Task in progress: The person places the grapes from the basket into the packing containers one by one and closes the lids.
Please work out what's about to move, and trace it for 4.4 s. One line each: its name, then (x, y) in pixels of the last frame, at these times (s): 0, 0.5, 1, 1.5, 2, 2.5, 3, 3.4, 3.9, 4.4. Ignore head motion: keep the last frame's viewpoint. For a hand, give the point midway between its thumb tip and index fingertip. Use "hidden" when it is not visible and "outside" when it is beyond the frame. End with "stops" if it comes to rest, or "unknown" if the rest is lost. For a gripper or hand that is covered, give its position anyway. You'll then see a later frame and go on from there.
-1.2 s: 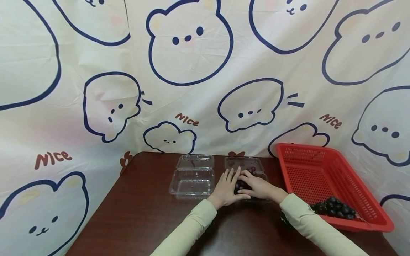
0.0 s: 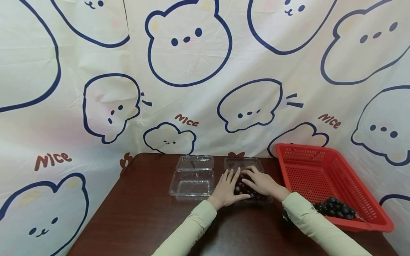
right hand: (238, 176) (240, 175) (243, 173) (243, 175) (243, 175) (247, 174) (249, 170) (251, 169) (252, 168) (256, 168)

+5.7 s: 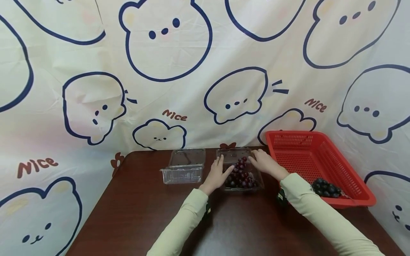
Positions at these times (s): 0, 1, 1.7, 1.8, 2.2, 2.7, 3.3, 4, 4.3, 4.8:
left hand: (223, 160) (218, 158) (214, 159) stops
right hand: (246, 155) (248, 156) (248, 158) (248, 159) (248, 155) (248, 156) (250, 162) (249, 160) (249, 157) (250, 156)

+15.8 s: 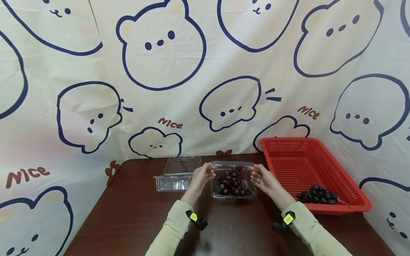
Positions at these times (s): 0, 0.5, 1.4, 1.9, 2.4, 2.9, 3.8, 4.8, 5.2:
left hand: (210, 165) (210, 168) (209, 173) (210, 175) (210, 177) (210, 179) stops
right hand: (248, 166) (248, 168) (249, 173) (248, 176) (248, 178) stops

